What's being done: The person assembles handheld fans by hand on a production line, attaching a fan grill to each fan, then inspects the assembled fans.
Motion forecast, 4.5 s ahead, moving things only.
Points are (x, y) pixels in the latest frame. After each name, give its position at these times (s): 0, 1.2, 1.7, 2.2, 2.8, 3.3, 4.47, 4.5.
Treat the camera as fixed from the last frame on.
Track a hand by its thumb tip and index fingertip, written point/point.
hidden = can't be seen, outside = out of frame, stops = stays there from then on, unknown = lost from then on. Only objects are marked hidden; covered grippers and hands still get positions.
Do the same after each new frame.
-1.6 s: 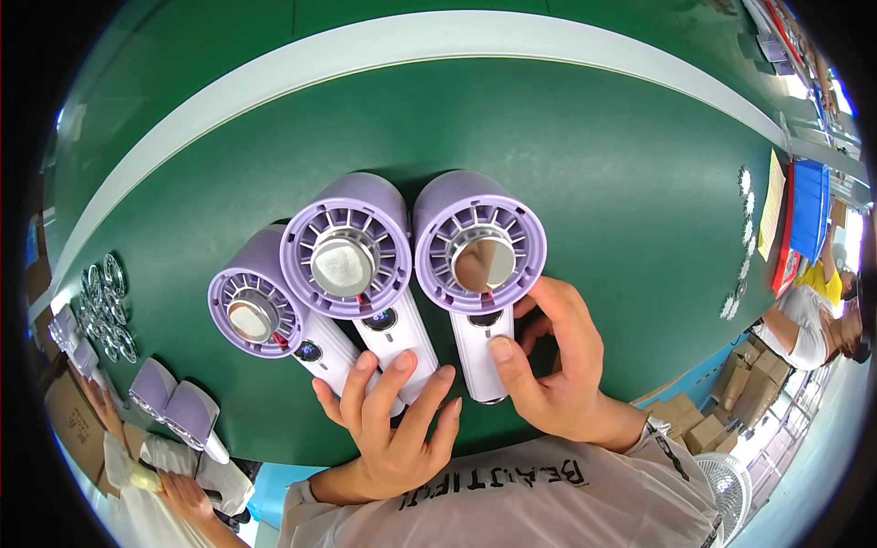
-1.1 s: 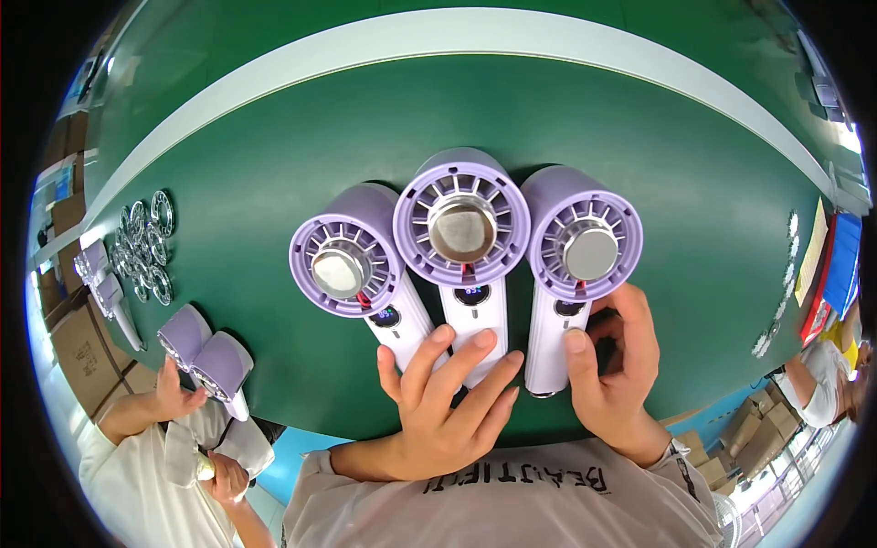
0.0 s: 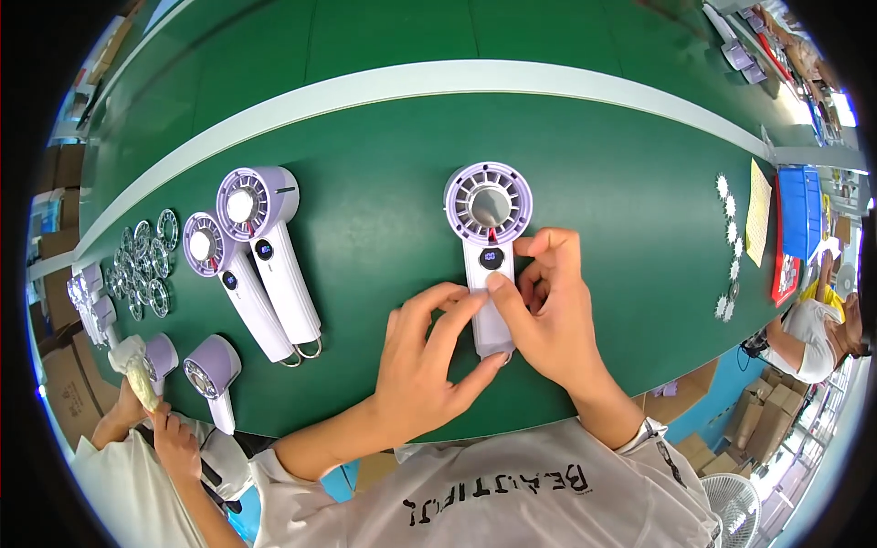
purple and white handheld fan: (491, 260) (433, 485) hidden hidden hidden hidden hidden hidden
purple and white handheld fan: hidden hidden hidden (744, 32) (744, 32) outside outside outside
purple and white handheld fan: hidden hidden hidden (756, 48) (756, 48) (700, 32) hidden hidden
left hand: (490, 353)/(474, 292) (424, 478)/(433, 478) (422, 434)/(424, 440) (372, 396)/(380, 384) (511, 357)/(525, 339) (504, 371)/(511, 362) (550, 356)/(548, 353) (548, 355)/(547, 351)
right hand: (491, 282)/(526, 244) (446, 176)/(438, 157) (428, 243)/(427, 234) (422, 305)/(422, 292) (588, 78)/(581, 78) outside outside (654, 0)/outside

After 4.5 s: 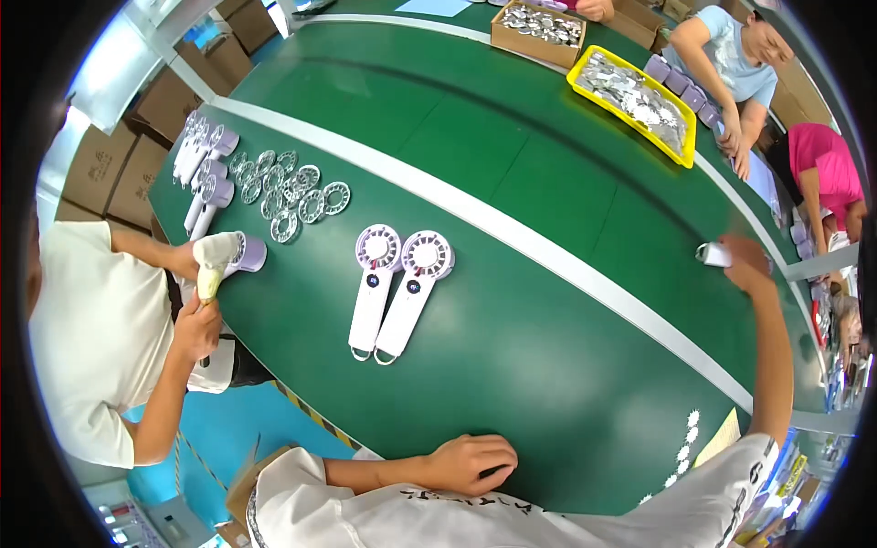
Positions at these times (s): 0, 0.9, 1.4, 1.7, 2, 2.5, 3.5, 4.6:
purple and white handheld fan: (717, 255) (532, 380) (538, 400) (533, 428) (536, 417) (542, 380) (523, 379) (529, 377)
purple and white handheld fan: hidden (538, 420) (583, 413) (581, 414) (576, 408) (576, 382) (563, 403) (566, 399)
left hand: (509, 469)/(509, 467) (508, 379)/(507, 345) (527, 409)/(541, 375) (505, 432)/(523, 397) (497, 429)/(515, 385) (509, 429)/(525, 385) (504, 439)/(519, 393) (499, 435)/(519, 386)
right hand: (728, 263)/(723, 245) (525, 412)/(520, 402) (569, 397)/(568, 395) (562, 428)/(562, 412) (538, 423)/(593, 404) (542, 416)/(572, 391) (535, 436)/(564, 409) (537, 430)/(565, 407)

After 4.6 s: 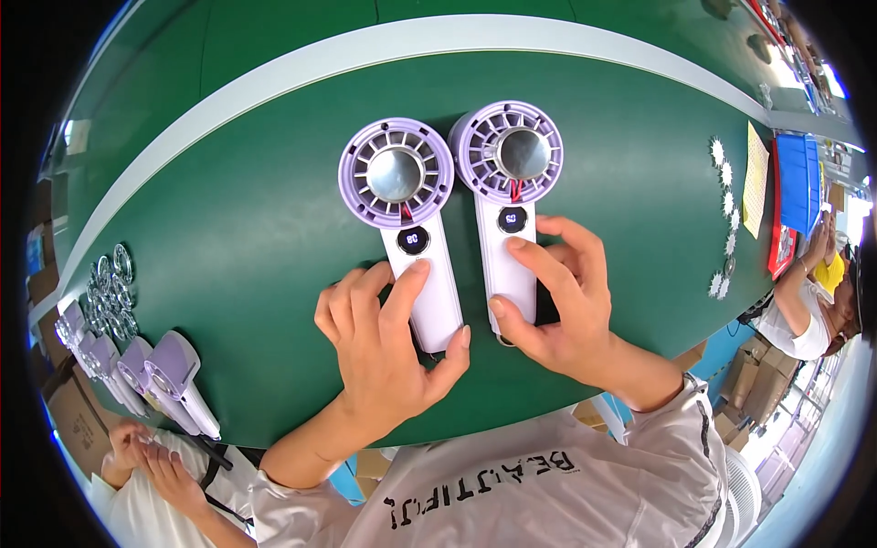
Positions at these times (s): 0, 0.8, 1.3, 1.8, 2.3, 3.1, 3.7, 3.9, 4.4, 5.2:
purple and white handheld fan: (412, 240) (412, 238) (413, 236) (416, 236) (413, 239) (416, 216) (422, 248) (415, 257) (411, 266) (417, 237)
purple and white handheld fan: (511, 219) (510, 220) (513, 219) (513, 220) (514, 222) (509, 222) (514, 243) (504, 254) (514, 265) (512, 279)
left hand: (451, 330)/(412, 261) (457, 326)/(416, 260) (458, 325)/(420, 260) (459, 324)/(422, 258) (460, 328)/(421, 261) (447, 315)/(354, 237) (430, 328)/(424, 269) (432, 344)/(428, 281) (431, 347)/(414, 283) (538, 350)/(553, 319)
right hand: (496, 294)/(510, 244) (495, 295)/(511, 242) (498, 296)/(510, 243) (501, 294)/(515, 241) (500, 296)/(511, 246) (495, 288)/(564, 184) (525, 301)/(514, 217) (514, 315)/(518, 222) (520, 315)/(523, 237) (536, 247)/(535, 186)

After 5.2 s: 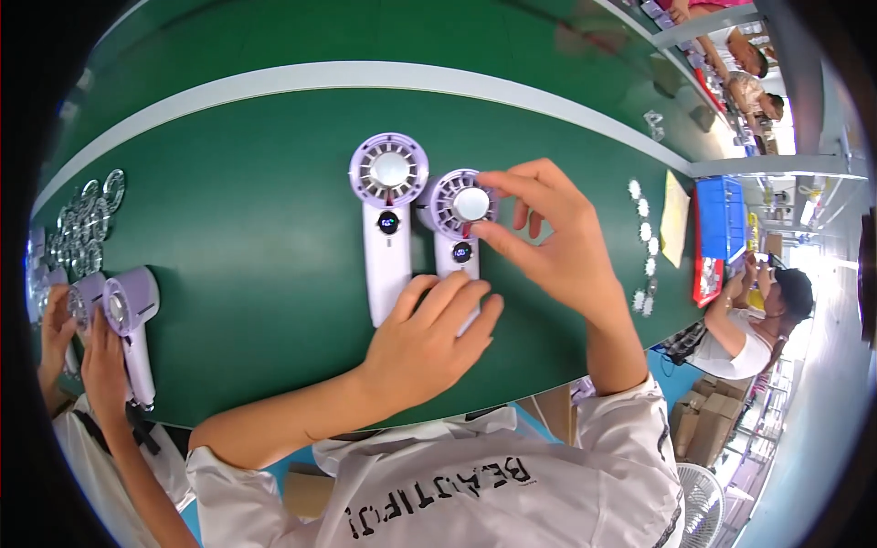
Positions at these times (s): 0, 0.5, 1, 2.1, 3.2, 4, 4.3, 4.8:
purple and white handheld fan: (388, 226) (404, 229) (410, 228) (402, 226) (382, 228) (388, 250) stops
left hand: (479, 340)/(493, 302) (479, 333)/(479, 314) (485, 336)/(482, 315) (480, 337)/(480, 314) (443, 334)/(444, 317) (391, 237)/(369, 164) (393, 236)/(379, 175) (388, 235)/(383, 187)
right hand: (481, 230)/(483, 182) (480, 229)/(487, 186) (485, 228)/(487, 186) (484, 221)/(484, 185) (503, 196)/(503, 168) (462, 239)/(484, 186) (457, 238)/(477, 193) (458, 241)/(480, 199)

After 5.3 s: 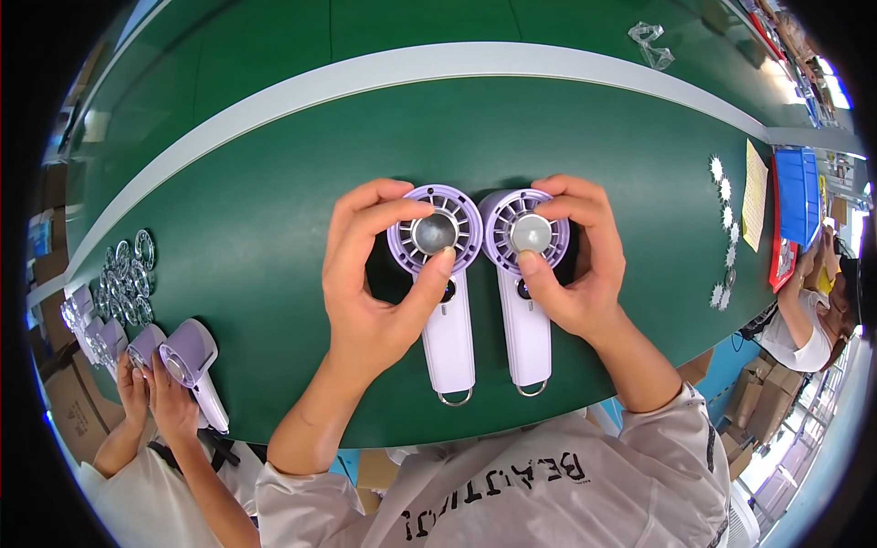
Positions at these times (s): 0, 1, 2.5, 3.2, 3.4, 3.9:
purple and white handheld fan: (443, 289) (440, 285) (416, 292) (437, 296) (437, 296) (445, 293)
left hand: (439, 255)/(424, 210) (440, 234)/(422, 194) (394, 249)/(372, 204) (446, 274)/(376, 177) (469, 304)/(382, 168) (459, 326)/(396, 169)
right hand: (520, 255)/(541, 206) (514, 230)/(531, 189) (490, 253)/(512, 213) (496, 296)/(545, 163) (514, 308)/(563, 155) (514, 327)/(545, 168)

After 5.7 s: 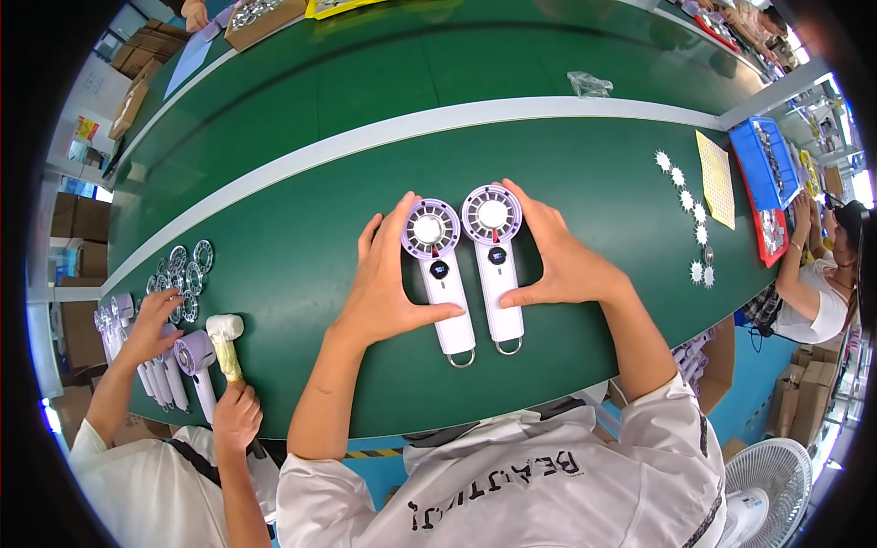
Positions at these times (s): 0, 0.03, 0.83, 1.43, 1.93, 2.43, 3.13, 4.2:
purple and white handheld fan: (441, 277) (441, 277) (441, 278) (451, 296) (451, 296) (451, 296) (440, 274) hidden
purple and white handheld fan: hidden hidden hidden (500, 276) (500, 276) (500, 276) (491, 254) hidden
left hand: (458, 314)/(410, 197) (458, 314)/(410, 197) (459, 313)/(412, 197) (443, 197)/(446, 160) (449, 176)/(451, 153) (470, 182)/(462, 165) (445, 291)/(413, 188) unknown

